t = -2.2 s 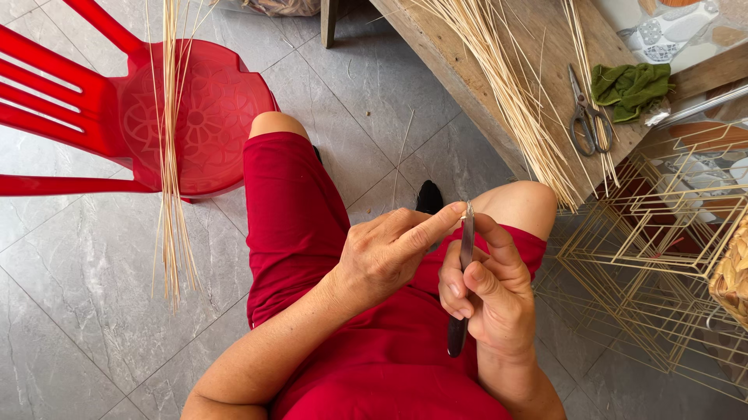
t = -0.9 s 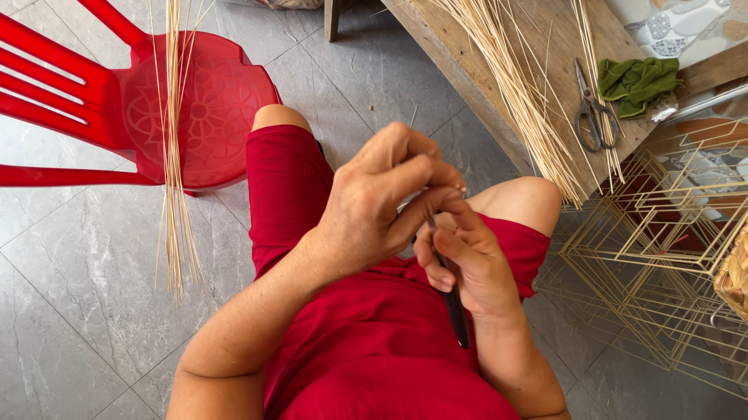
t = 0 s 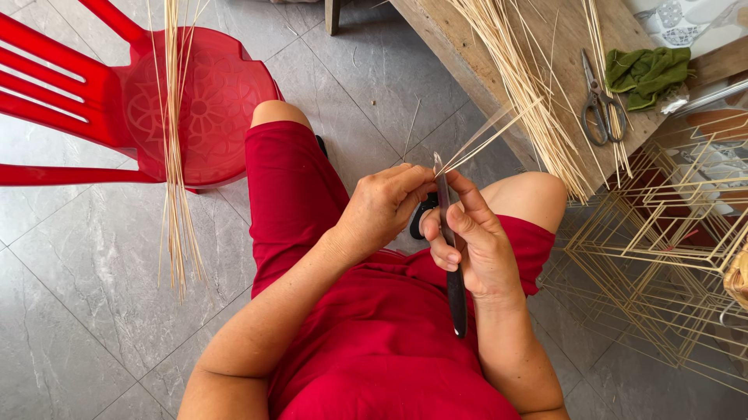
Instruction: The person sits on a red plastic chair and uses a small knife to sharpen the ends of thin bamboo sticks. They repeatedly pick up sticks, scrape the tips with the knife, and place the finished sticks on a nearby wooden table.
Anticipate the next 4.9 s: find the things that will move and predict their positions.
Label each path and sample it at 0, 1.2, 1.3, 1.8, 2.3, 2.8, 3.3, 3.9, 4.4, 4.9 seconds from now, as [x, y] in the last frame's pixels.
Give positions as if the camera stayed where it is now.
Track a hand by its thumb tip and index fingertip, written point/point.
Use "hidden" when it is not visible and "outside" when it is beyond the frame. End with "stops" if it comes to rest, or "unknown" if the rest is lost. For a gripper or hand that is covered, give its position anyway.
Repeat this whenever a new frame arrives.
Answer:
small knife with black handle: [450, 247] [418, 254] [417, 256] [443, 233] [440, 234] [434, 238] [430, 241] [427, 245] [434, 240] [420, 255]
thin bamboo stick: [485, 141] [403, 126] [396, 123] [476, 122] [490, 117] [455, 110] [429, 121] [414, 120] [441, 133] [417, 123]
thin bamboo stick: [479, 133] [400, 76] [387, 68] [462, 112] [470, 97] [436, 89] [411, 100] [407, 107] [424, 113] [409, 110]
left hand: [430, 188]/[435, 176] [414, 108]/[416, 105] [409, 86]/[407, 76] [399, 165]/[396, 137] [413, 178]/[416, 173] [420, 157]/[415, 153] [410, 151]/[399, 117] [411, 132]/[403, 135] [415, 162]/[414, 158] [413, 134]/[409, 131]
right hand: [457, 207]/[445, 172] [403, 214]/[391, 195] [397, 215]/[386, 197] [438, 188]/[425, 165] [438, 189]/[423, 165] [425, 192]/[414, 167] [417, 198]/[405, 179] [409, 199]/[398, 182] [420, 193]/[408, 175] [399, 214]/[389, 199]

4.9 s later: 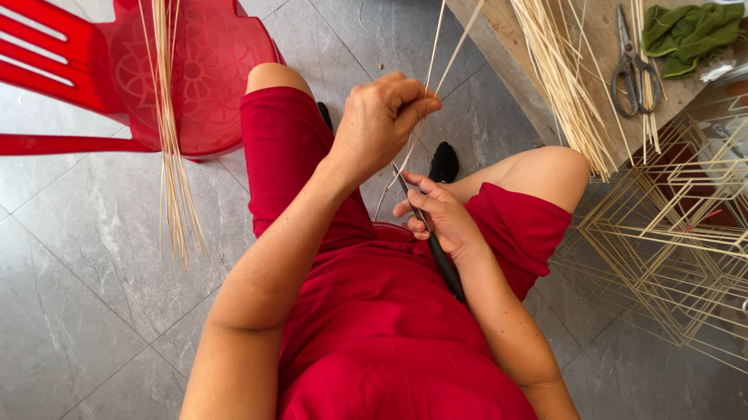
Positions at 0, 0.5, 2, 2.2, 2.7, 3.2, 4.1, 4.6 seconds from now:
small knife with black handle: [430, 234] [434, 236] [435, 211] [438, 212] [443, 213] [445, 211] [463, 193] [465, 191]
thin bamboo stick: [437, 91] [406, 106] [419, 120] [419, 115] [420, 113] [419, 108] [419, 25] [420, 12]
thin bamboo stick: [429, 76] [402, 76] [361, 135] [307, 128] [169, 117] hidden hidden hidden
left hand: [433, 105]/[429, 101] [412, 56]/[405, 65] [379, 143]/[368, 114] [314, 121]/[302, 75] [184, 156]/[174, 137] [266, 142]/[252, 116] [434, 206]/[445, 206] [434, 204]/[430, 207]
right hand: [411, 191]/[401, 174] [417, 192]/[405, 184] [425, 176]/[422, 181] [427, 182]/[425, 181] [434, 182]/[429, 183] [436, 181]/[431, 182] [449, 173]/[446, 174] [453, 173]/[448, 174]

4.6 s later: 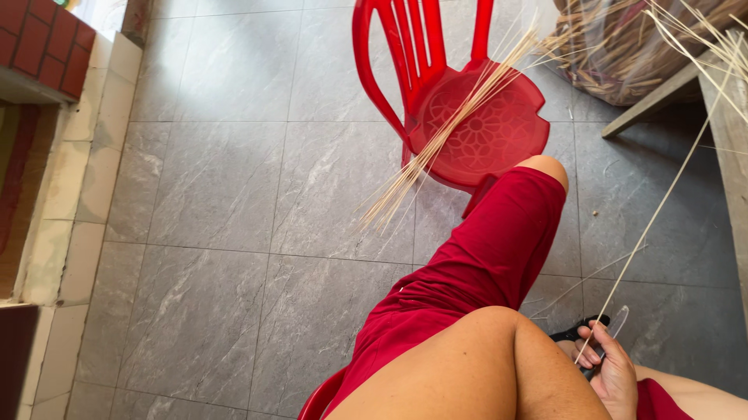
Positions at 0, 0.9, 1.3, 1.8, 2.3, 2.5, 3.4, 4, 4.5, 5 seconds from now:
small knife with black handle: [601, 348] [597, 343] [600, 355] [656, 390] [665, 407] [673, 413] [573, 366] [613, 405] outside outside
thin bamboo stick: [669, 192] [664, 191] [646, 228] outside [717, 265] [668, 286] [719, 397] outside outside [685, 410]
left hand: [569, 335]/[567, 334] [548, 320]/[553, 314] [666, 393]/[682, 398] [669, 331]/[682, 326] [649, 298]/[662, 294] [608, 296]/[620, 292] [542, 343]/[548, 341] [575, 349]/[583, 351] [572, 337]/[580, 341] [483, 295]/[491, 297]
right hand: [600, 325]/[593, 322] [596, 320]/[590, 318] [604, 331]/[597, 325] [679, 376]/[675, 368] [730, 400]/[670, 346] [718, 394]/[692, 344] [584, 364]/[576, 338] [609, 375]/[613, 350] outside outside

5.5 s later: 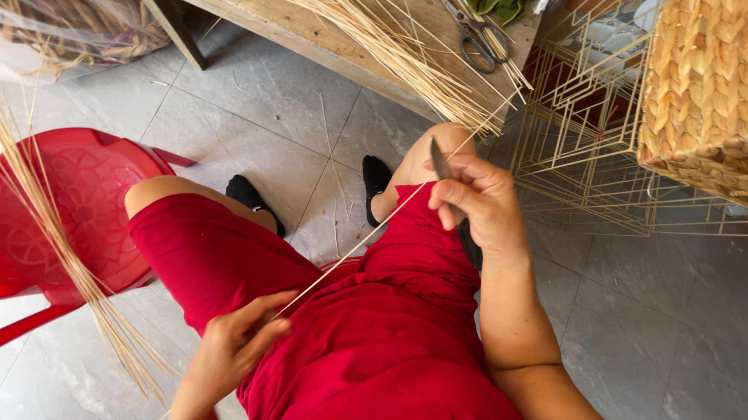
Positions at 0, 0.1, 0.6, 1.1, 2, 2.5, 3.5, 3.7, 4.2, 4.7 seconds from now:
small knife with black handle: [456, 204] [437, 212] [466, 188] [460, 203] [423, 215] [423, 213] [375, 244] [369, 246] [359, 263] [388, 230]
thin bamboo stick: [368, 237] [361, 240] [344, 249] [322, 249] [315, 264] [314, 265] [285, 231] [274, 229] [293, 240] [329, 219]
left hand: [283, 323]/[287, 297] [304, 307]/[312, 286] [284, 309]/[297, 300] [277, 304]/[293, 295] [281, 306]/[297, 299] [281, 307]/[297, 300] [262, 290]/[279, 280] [257, 285]/[274, 275] [282, 271]/[296, 259] [281, 283]/[295, 274]
right hand: [440, 186]/[433, 169] [419, 197]/[413, 183] [458, 159]/[449, 139] [463, 166]/[442, 126] [437, 165]/[386, 132] [440, 159]/[409, 120] [340, 229]/[328, 206] [340, 234]/[327, 201] [333, 255]/[309, 215] [364, 213]/[348, 182]

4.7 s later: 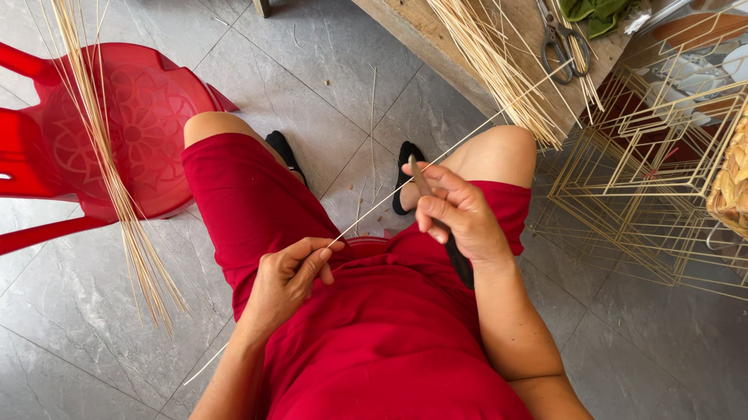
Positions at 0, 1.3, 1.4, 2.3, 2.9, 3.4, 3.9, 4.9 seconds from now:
small knife with black handle: [442, 222] [535, 167] [539, 165] [407, 233] [422, 225] [403, 236] [424, 216] [399, 231]
thin bamboo stick: [386, 198] [362, 229] [363, 228] [403, 164] [381, 183] [386, 187] [388, 189] [390, 180]
left hand: [327, 249]/[339, 245] [309, 266]/[320, 262] [308, 268]/[319, 264] [339, 234]/[351, 225] [335, 235]/[347, 228] [341, 234]/[351, 228] [337, 241]/[347, 233] [344, 235]/[352, 226]
right hand: [423, 200]/[412, 167] [542, 124]/[538, 103] [547, 123]/[544, 102] [383, 220]/[371, 186] [403, 203]/[392, 167] [381, 223]/[370, 193] [404, 195]/[394, 175] [377, 221]/[366, 196]

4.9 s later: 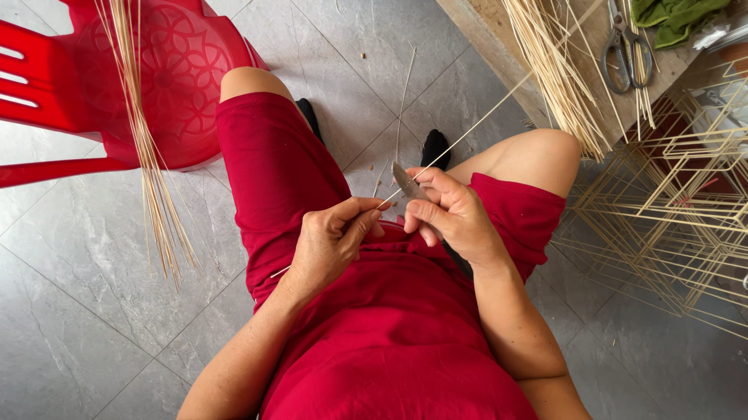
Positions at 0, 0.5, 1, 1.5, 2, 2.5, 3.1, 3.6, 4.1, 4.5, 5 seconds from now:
small knife with black handle: [432, 218] [451, 207] [476, 186] [440, 210] [418, 217] [447, 198] [456, 204] [448, 200] [433, 204] [447, 193] [437, 199]
thin bamboo stick: [432, 163] [432, 165] [429, 167] [424, 149] [427, 149] [433, 148] [424, 153] [434, 146] [423, 148] stops
left hand: [375, 214]/[384, 205] [372, 217]/[381, 208] [362, 220]/[372, 212] [374, 200]/[383, 190] [371, 203]/[378, 193] [366, 210]/[374, 201] [360, 211]/[368, 201] [361, 211]/[368, 202] [366, 204]/[372, 195] [362, 210]/[368, 201] [366, 205]/[375, 194]
right hand: [412, 205]/[403, 177] [433, 186]/[424, 167] [462, 158]/[455, 137] [425, 190]/[414, 149] [400, 206]/[388, 176] [426, 179]/[416, 160] [442, 177]/[430, 138] [428, 185]/[417, 149] [413, 189]/[404, 165] [428, 172]/[415, 151] [420, 180]/[407, 150]

